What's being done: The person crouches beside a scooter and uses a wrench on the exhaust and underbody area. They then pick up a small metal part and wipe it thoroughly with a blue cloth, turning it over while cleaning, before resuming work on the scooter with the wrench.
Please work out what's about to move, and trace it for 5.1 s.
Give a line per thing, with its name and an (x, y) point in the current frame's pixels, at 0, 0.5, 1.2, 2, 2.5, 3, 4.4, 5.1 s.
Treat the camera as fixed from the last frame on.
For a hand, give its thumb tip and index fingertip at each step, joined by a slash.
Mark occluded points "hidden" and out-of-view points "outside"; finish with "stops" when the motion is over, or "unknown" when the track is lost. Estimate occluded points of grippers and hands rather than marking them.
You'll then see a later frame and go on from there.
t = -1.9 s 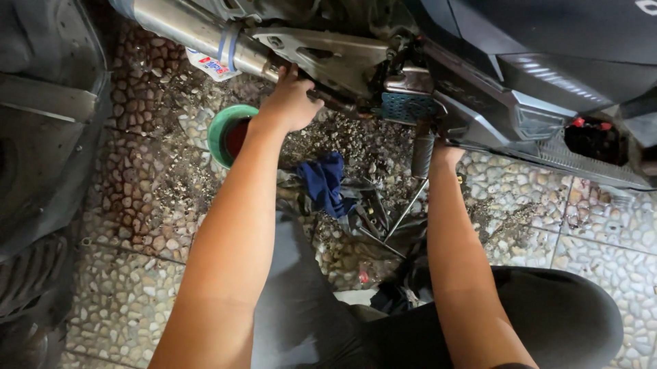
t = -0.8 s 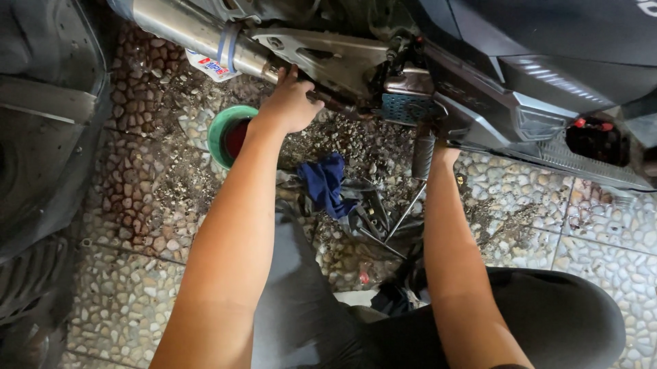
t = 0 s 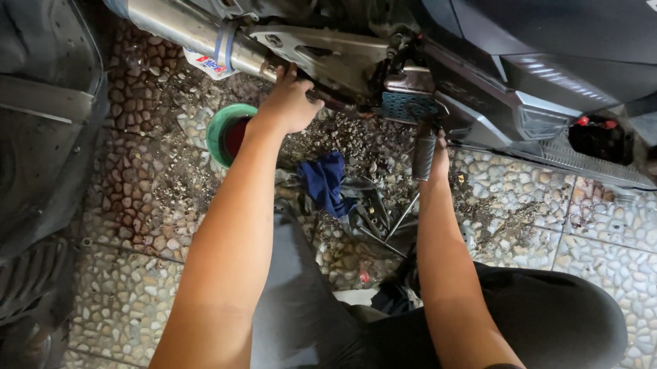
right hand: (440, 132)/(435, 120) (439, 133)/(420, 129) (446, 141)/(446, 145) (443, 133)/(422, 132) (440, 143)/(438, 146) (442, 131)/(421, 129) (441, 144)/(448, 143) (437, 137)/(416, 133)

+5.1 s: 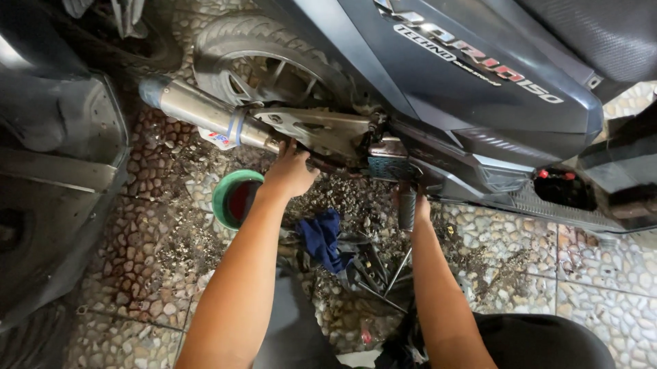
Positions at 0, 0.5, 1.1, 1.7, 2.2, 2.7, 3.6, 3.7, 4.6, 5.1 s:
right hand: (423, 185)/(404, 182) (420, 181)/(403, 179) (422, 185)/(431, 188) (424, 183)/(413, 175) (422, 188)/(412, 176) (426, 185)/(419, 179) (415, 180)/(411, 176) (413, 183)/(409, 178) (421, 183)/(423, 182) (423, 191)/(423, 191)

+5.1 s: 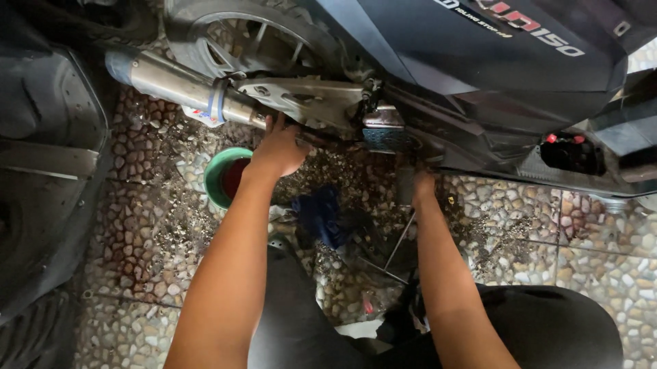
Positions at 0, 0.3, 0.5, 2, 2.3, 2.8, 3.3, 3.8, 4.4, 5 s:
right hand: (421, 164)/(421, 164) (425, 172)/(431, 166) (427, 170)/(433, 169) (413, 159)/(408, 159) (413, 160)/(417, 164) (417, 165)/(416, 163) (390, 168)/(399, 165) (410, 157)/(398, 149) (415, 155)/(391, 151) (410, 162)/(405, 168)

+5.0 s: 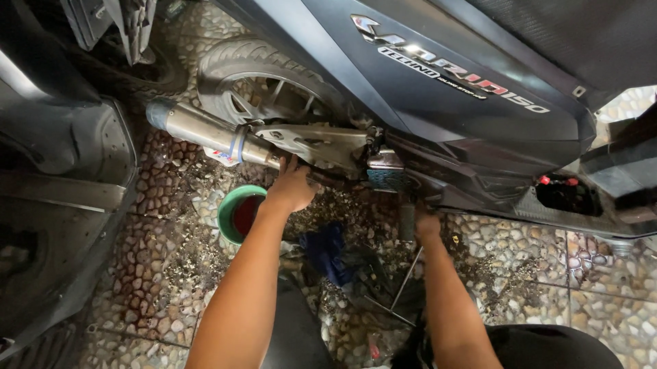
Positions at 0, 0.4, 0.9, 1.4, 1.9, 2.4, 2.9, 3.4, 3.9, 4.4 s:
small metal wrench: hidden hidden hidden hidden (383, 229) (376, 254) (364, 254) hidden hidden hidden
left hand: (318, 187)/(307, 166) (321, 187)/(308, 166) (321, 186)/(309, 165) (321, 185)/(310, 165) (324, 186)/(313, 165) (325, 206)/(313, 182) (341, 219)/(334, 195) (344, 216)/(339, 192) (345, 211)/(341, 186) (344, 209)/(340, 187)
right hand: (417, 200)/(412, 206) (418, 199)/(415, 200) (422, 198)/(431, 191) (421, 200)/(425, 202) (377, 230)/(383, 226) (371, 260)/(384, 260) (366, 258)/(370, 262) (366, 258)/(365, 258) (399, 208)/(404, 202) (413, 206)/(411, 204)

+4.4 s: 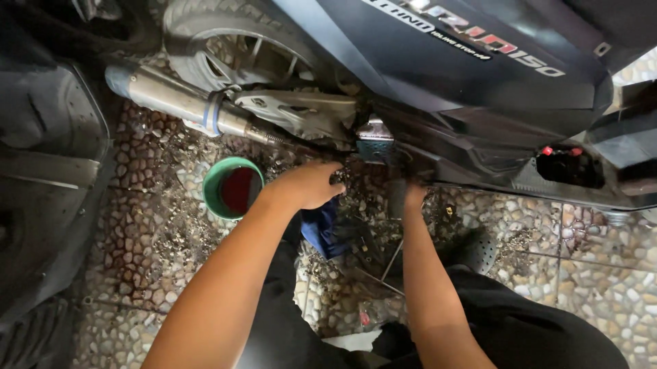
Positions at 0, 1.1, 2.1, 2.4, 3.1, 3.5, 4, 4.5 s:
right hand: (414, 178)/(412, 175) (410, 168)/(405, 169) (420, 167)/(402, 167) (413, 174)/(424, 170) (412, 173)/(396, 166) (411, 174)/(409, 173) (412, 172)/(399, 167) (416, 170)/(406, 165)

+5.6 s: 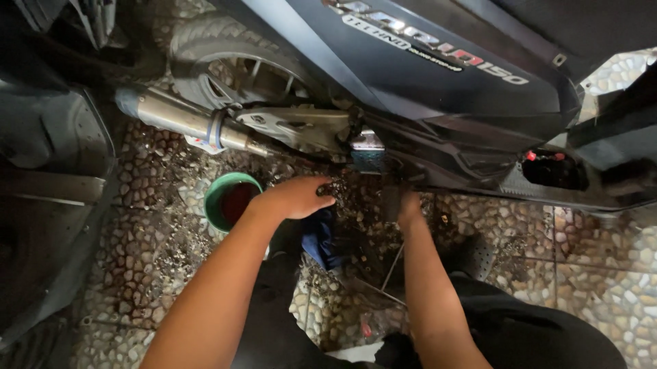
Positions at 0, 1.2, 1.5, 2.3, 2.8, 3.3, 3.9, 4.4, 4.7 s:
right hand: (412, 185)/(399, 182) (406, 187)/(413, 182) (403, 190)/(404, 193) (409, 180)/(396, 180) (413, 189)/(405, 190) (407, 177)/(388, 178) (409, 188)/(416, 188) (409, 187)/(422, 188) (409, 186)/(425, 188)

